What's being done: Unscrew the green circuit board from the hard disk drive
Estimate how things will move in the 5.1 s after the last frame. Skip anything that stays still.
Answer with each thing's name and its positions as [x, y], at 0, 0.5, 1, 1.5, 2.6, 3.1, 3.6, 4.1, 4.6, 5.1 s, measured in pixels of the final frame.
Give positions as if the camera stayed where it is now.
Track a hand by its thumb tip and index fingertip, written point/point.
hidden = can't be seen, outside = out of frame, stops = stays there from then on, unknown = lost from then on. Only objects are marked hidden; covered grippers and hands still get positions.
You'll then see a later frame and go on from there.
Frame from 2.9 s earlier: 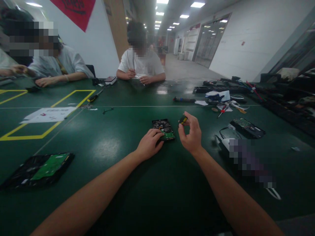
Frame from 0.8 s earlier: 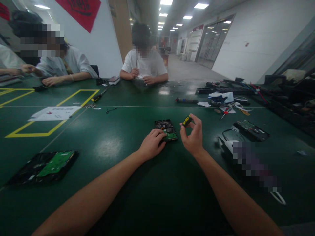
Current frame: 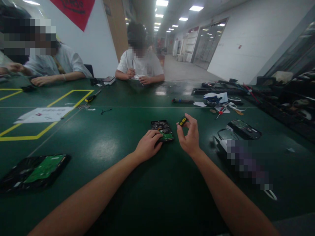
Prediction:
right hand: [179, 127]/[185, 114] [179, 125]/[184, 112] [183, 118]/[179, 113] [181, 116]/[180, 113] [178, 116]/[177, 118] [180, 123]/[176, 122] [178, 122]/[175, 121] [180, 124]/[177, 123] [178, 124]/[174, 123] [177, 123]/[176, 122]

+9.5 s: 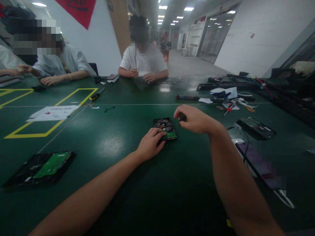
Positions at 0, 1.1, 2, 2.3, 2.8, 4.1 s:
right hand: [183, 121]/[176, 119] [182, 121]/[174, 115] [182, 121]/[177, 116] [183, 120]/[177, 116] [183, 118]/[178, 115] [178, 118]/[184, 121]

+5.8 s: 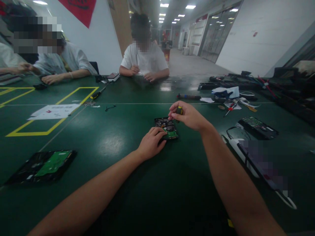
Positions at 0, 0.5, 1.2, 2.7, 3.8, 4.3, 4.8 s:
left hand: [165, 140]/[168, 134] [165, 140]/[168, 134] [165, 140]/[168, 134] [164, 138]/[166, 131] [164, 137]/[160, 130] stops
right hand: [171, 115]/[171, 111] [176, 105]/[172, 112] [183, 106]/[179, 113] [183, 103]/[179, 110] [181, 106]/[178, 110] [182, 105]/[180, 110] [183, 103]/[180, 110]

